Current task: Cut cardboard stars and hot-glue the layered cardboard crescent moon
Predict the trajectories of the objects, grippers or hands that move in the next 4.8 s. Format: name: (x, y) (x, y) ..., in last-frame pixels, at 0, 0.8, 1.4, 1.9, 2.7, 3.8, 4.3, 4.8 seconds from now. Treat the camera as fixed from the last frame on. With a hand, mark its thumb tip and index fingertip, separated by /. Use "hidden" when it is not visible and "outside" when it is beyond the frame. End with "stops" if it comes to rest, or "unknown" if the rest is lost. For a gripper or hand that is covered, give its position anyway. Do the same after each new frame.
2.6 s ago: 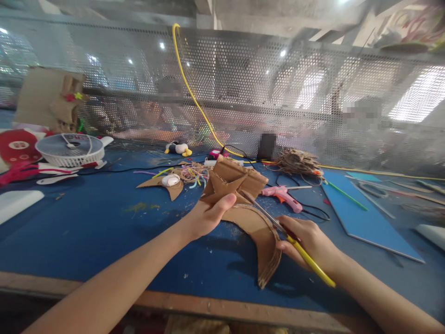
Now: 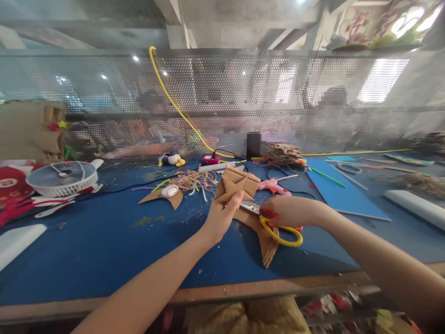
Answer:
yellow and red handled scissors: (267, 219) (281, 227) stops
cardboard star with layered cardboard backing: (236, 186) (251, 191) (253, 188) (259, 194) (258, 193) (249, 195) (247, 196) (255, 206)
left hand: (241, 192)/(234, 209) (243, 199)/(250, 210) (248, 204)/(247, 211) (258, 213)/(257, 226) (258, 211)/(259, 219) (250, 203)/(247, 200) (244, 201)/(241, 208) (253, 210)/(250, 208)
right hand: (272, 218)/(271, 221) (261, 190)/(257, 187) (264, 188)/(260, 183) (267, 186)/(270, 169) (262, 193)/(260, 182) (254, 205)/(254, 208) (257, 204)/(258, 212) (269, 199)/(252, 211)

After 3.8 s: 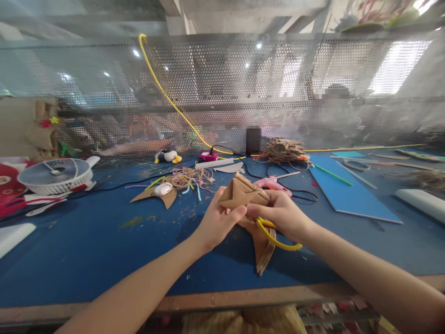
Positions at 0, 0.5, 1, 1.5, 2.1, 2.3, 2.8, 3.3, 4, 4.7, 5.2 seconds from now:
yellow and red handled scissors: (270, 230) (270, 230) (270, 230) (270, 230) (270, 230) (270, 230) (270, 230) (270, 230) (270, 230) (263, 219) (272, 195)
cardboard star with layered cardboard backing: (242, 196) (240, 196) (247, 208) (251, 202) (250, 202) (249, 203) (245, 203) (245, 204) (243, 203) (216, 184) (199, 173)
left hand: (242, 205)/(240, 200) (237, 202)/(234, 209) (245, 213)/(243, 210) (248, 209)/(253, 208) (247, 206)/(256, 208) (248, 204)/(253, 204) (243, 200)/(239, 196) (243, 204)/(237, 197) (240, 197)/(237, 191) (213, 179)/(216, 183) (191, 169)/(193, 169)
right hand: (246, 208)/(247, 210) (249, 206)/(251, 215) (261, 202)/(244, 213) (250, 203)/(242, 197) (248, 200)/(242, 199) (247, 200)/(242, 201) (245, 209)/(238, 202) (245, 205)/(237, 201) (247, 200)/(243, 206) (273, 227)/(276, 225) (262, 205)/(275, 204)

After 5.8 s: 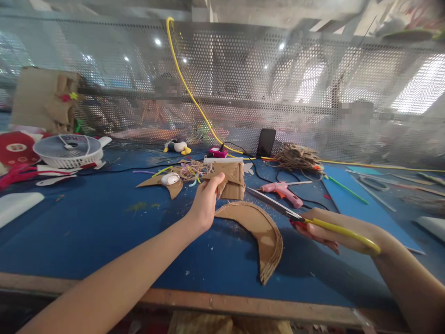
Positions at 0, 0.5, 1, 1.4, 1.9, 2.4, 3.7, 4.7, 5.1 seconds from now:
yellow and red handled scissors: (303, 220) (302, 222) (298, 222) (292, 225) (285, 233) (281, 230) (284, 231) (283, 220) (286, 220)
cardboard star with layered cardboard backing: (228, 180) (232, 185) (234, 186) (232, 183) (229, 177) (229, 178) (234, 181) (205, 156) (219, 167)
left hand: (225, 174)/(227, 175) (229, 178)/(231, 183) (231, 179)/(235, 184) (227, 177)/(229, 177) (223, 173)/(222, 165) (223, 174)/(222, 159) (226, 179)/(230, 173) (196, 152)/(202, 147) (214, 163)/(220, 162)
right hand: (305, 229)/(309, 238) (300, 231)/(309, 239) (292, 232)/(308, 240) (284, 234)/(306, 241) (270, 236)/(294, 244) (268, 235)/(290, 239) (271, 234)/(290, 241) (269, 223)/(289, 224) (272, 228)/(290, 224)

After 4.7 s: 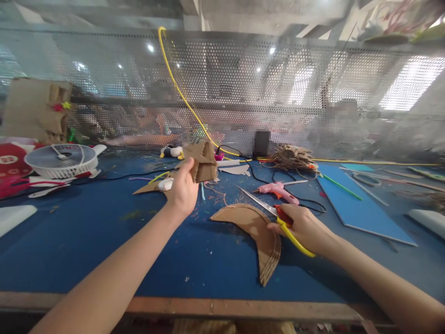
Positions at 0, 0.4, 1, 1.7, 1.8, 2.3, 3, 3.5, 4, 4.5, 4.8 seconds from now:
yellow and red handled scissors: (280, 220) (284, 220) (284, 222) (283, 224) (281, 226) (283, 227) (285, 228) (282, 228) (284, 227) (270, 220) (268, 222)
cardboard star with layered cardboard backing: (201, 161) (215, 171) (216, 173) (223, 180) (232, 188) (232, 188) (232, 189) (232, 189) (193, 162) (223, 178) (228, 183)
left hand: (192, 157)/(197, 152) (209, 168)/(216, 166) (209, 169)/(213, 164) (218, 179)/(221, 171) (228, 189)/(230, 186) (224, 186)/(231, 184) (226, 188)/(233, 186) (225, 186)/(230, 183) (191, 161)/(192, 161) (218, 175)/(223, 173) (223, 178)/(231, 179)
right hand: (267, 224)/(287, 224) (270, 228)/(287, 224) (270, 233)/(288, 229) (269, 235)/(288, 231) (268, 237)/(287, 231) (271, 240)/(288, 232) (271, 227)/(293, 234) (269, 227)/(288, 236) (270, 227)/(292, 236) (268, 223)/(274, 220) (269, 219)/(267, 215)

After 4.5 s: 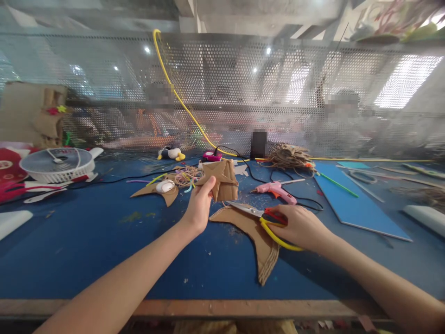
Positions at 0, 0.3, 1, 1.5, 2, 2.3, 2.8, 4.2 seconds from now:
yellow and red handled scissors: (268, 220) (265, 222) (299, 224) stops
cardboard star with layered cardboard backing: (220, 179) (225, 183) (242, 198) (246, 201) (250, 204) (250, 203) (250, 201) (221, 171)
left hand: (215, 176)/(220, 174) (220, 179)/(228, 179) (238, 195)/(246, 190) (242, 195)/(253, 195) (247, 201)/(257, 199) (245, 199)/(254, 201) (247, 199)/(256, 199) (217, 178)/(220, 179)
right hand: (266, 222)/(272, 219) (266, 218)/(265, 214) (247, 213)/(237, 203) (250, 213)/(241, 205) (248, 220)/(243, 214) (250, 220)/(243, 214) (250, 216)/(245, 209) (297, 239)/(279, 228)

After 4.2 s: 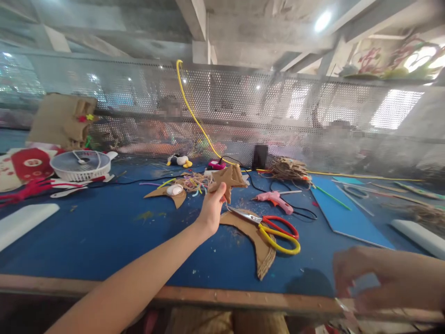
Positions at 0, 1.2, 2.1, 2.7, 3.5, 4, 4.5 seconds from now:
cardboard star with layered cardboard backing: (229, 178) (251, 200) (250, 204) (251, 207) (249, 206) (231, 189) (217, 180)
left hand: (226, 183)/(227, 185) (250, 207)/(250, 222) (253, 208)/(248, 230) (253, 211)/(254, 226) (253, 211)/(253, 216) (229, 188)/(229, 203) (216, 182)/(221, 197)
right hand: (289, 234)/(276, 228) (254, 212)/(252, 218) (255, 209)/(256, 221) (256, 209)/(254, 217) (255, 209)/(255, 217) (272, 223)/(277, 229) unknown

